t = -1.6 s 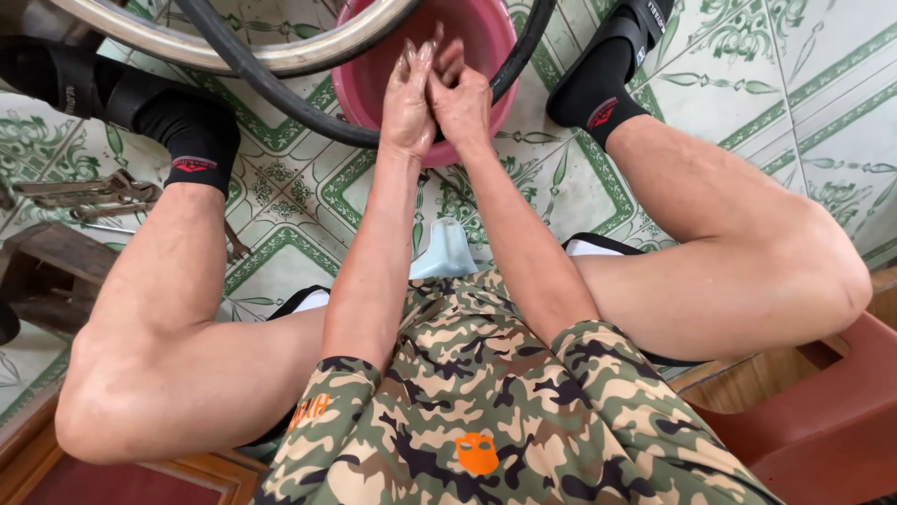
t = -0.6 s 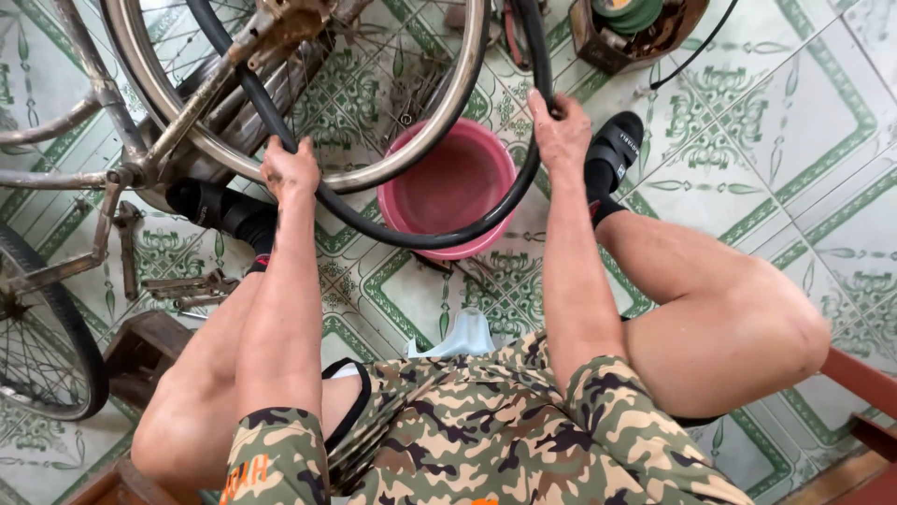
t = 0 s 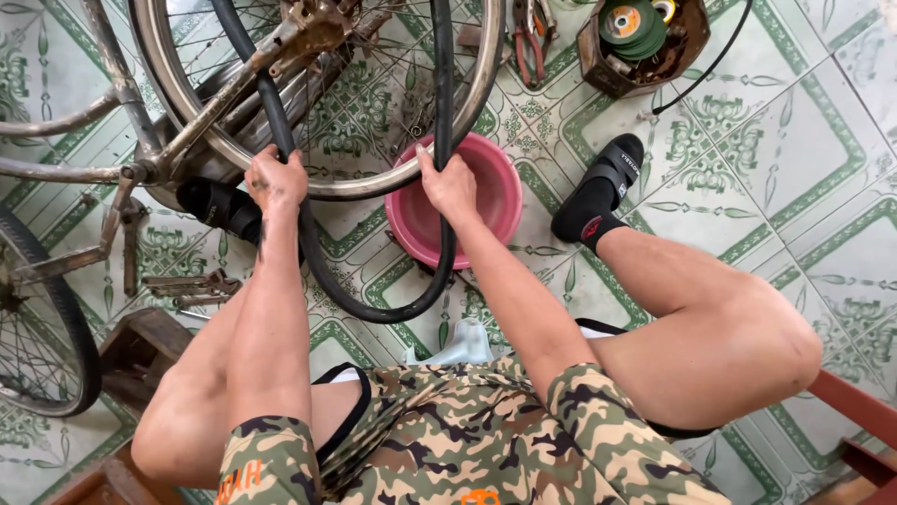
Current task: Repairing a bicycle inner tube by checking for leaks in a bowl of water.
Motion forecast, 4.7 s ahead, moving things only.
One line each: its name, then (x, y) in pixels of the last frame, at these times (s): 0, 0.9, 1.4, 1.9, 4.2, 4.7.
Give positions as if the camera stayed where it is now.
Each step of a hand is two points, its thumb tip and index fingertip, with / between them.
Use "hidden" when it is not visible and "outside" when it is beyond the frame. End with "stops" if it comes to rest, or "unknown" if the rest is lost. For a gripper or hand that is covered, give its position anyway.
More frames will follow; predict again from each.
black bicycle inner tube: (381, 316) (430, 291) (455, 279) (573, 264) (363, 227) (361, 219)
left hand: (298, 153)/(283, 157) (373, 216)/(336, 214) (444, 284)/(445, 257) (383, 232)/(374, 224) (406, 239)/(403, 239) (403, 235)/(402, 239)

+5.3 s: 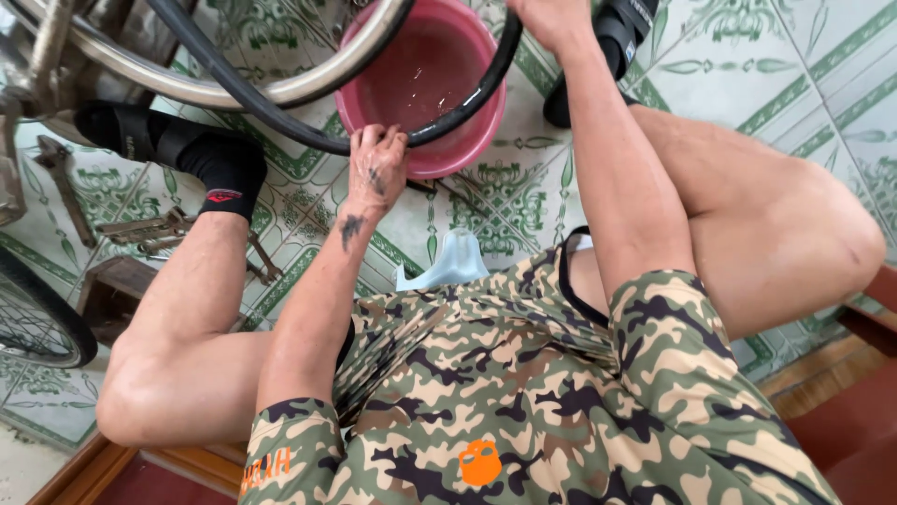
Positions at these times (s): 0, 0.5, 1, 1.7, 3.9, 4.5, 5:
black bicycle inner tube: (425, 135) (417, 130) (369, 175) (420, 207) (377, 150) (371, 174) (464, 181)
left hand: (405, 147)/(403, 136) (323, 62)/(290, 55) (244, 10)/(212, 12) (300, 135)/(272, 132) (430, 152)/(431, 156) (428, 174)/(436, 169) (308, 113)/(249, 104)
right hand: (509, 7)/(526, 1) outside (422, 45)/(449, 53) outside (490, 2)/(498, 5) outside outside

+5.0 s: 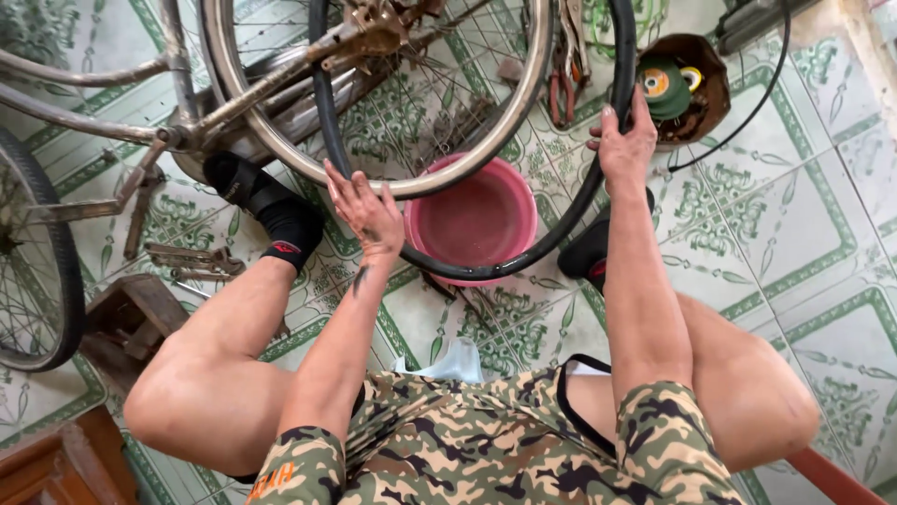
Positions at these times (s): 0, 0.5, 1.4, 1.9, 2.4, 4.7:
black bicycle inner tube: (476, 274) (482, 308) (443, 339) (494, 314) (450, 295) (387, 256)
left hand: (389, 183)/(356, 161) (359, 174)/(331, 162) (352, 165)/(332, 162) (363, 211)/(340, 201) (363, 212)/(334, 195) (441, 258)/(446, 259)
right hand: (605, 110)/(633, 81) (567, 119)/(606, 86) (461, 174)/(477, 185) (518, 95)/(536, 91) (533, 138)/(548, 126) (526, 174)/(533, 172)

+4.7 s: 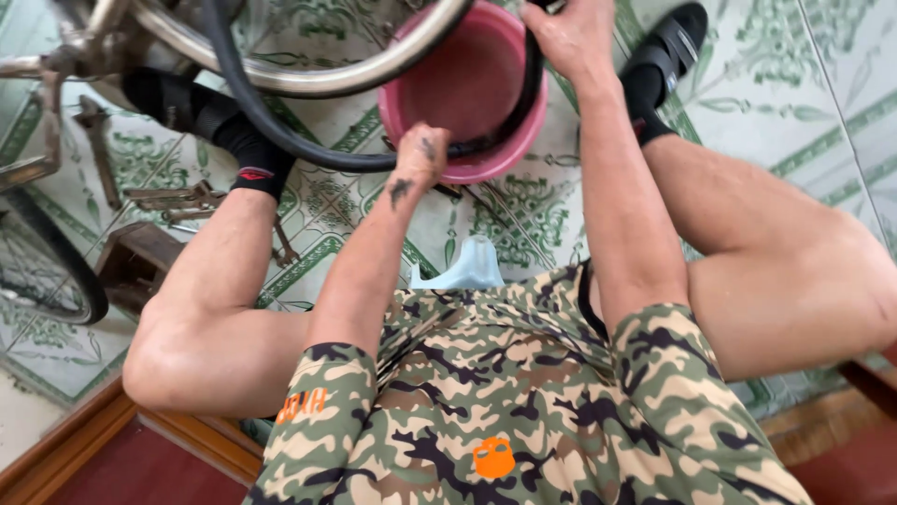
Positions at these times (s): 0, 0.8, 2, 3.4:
black bicycle inner tube: (367, 164) (470, 126) (488, 125) (393, 176)
left hand: (438, 145)/(444, 144) (440, 147)/(448, 138) (450, 156)/(432, 117) outside
right hand: (525, 4)/outside outside outside outside/(482, 11)

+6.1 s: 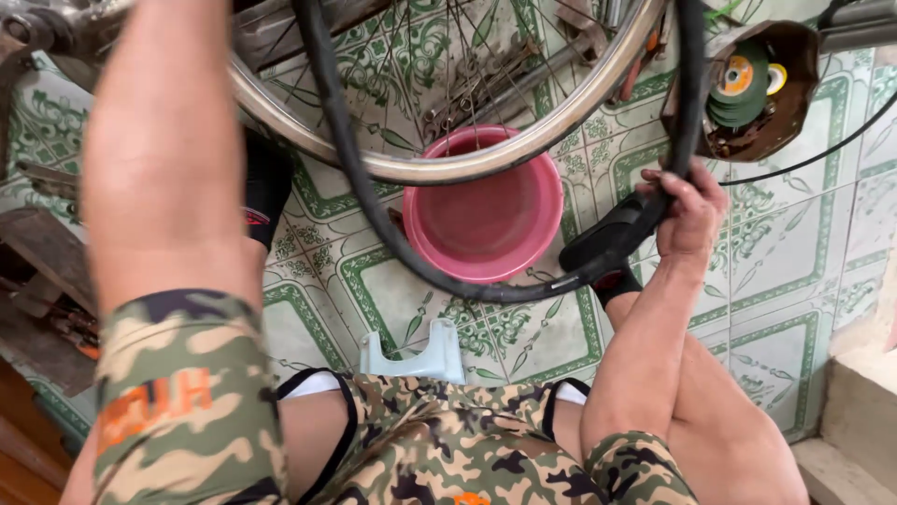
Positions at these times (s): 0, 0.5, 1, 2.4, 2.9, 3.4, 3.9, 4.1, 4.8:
black bicycle inner tube: (498, 293) (473, 281) (464, 273) (389, 264) (399, 246) (423, 229) (428, 238) (428, 254) (530, 251)
right hand: (678, 170)/(685, 149) (654, 25)/(655, 10) (624, 91)/(663, 69) (571, 202)/(578, 195) unknown

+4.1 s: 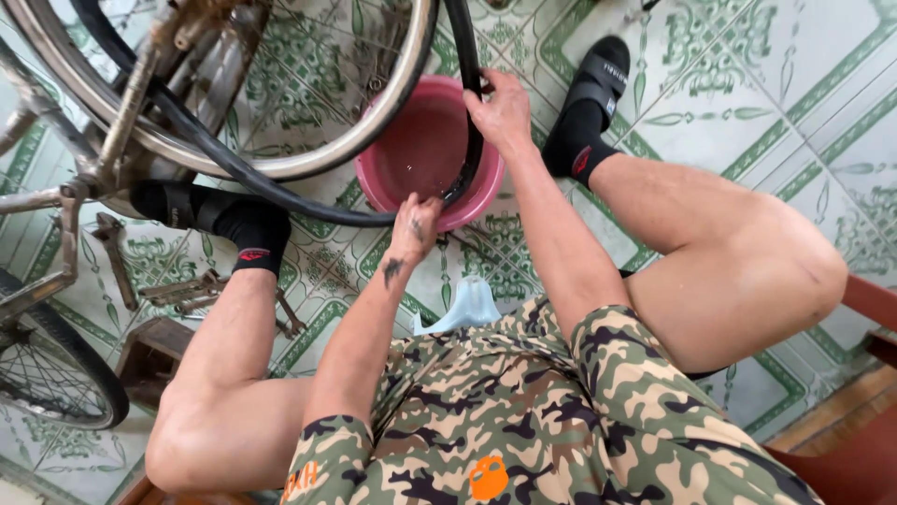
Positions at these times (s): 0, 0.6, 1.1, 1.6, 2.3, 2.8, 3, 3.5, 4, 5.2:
black bicycle inner tube: (371, 219) (442, 162) (420, 181) (414, 198) (414, 235) (402, 187) (324, 203) (345, 187) (347, 189) (387, 185)
left hand: (429, 216)/(436, 213) (417, 194)/(406, 181) (224, 128)/(195, 141) (213, 160)/(202, 155) (266, 176)/(251, 176) (391, 205)/(387, 195) (392, 196)/(393, 190) (400, 186)/(402, 190) (407, 188)/(406, 194) (261, 122)/(232, 123)
right hand: (467, 94)/(478, 72) (453, 81)/(460, 65) (443, 39)/(450, 47) (447, 8)/outside (451, 54)/(464, 40) (464, 18)/(479, 19) (430, 53)/(438, 28) (445, 71)/(455, 34) (447, 61)/(457, 25) outside

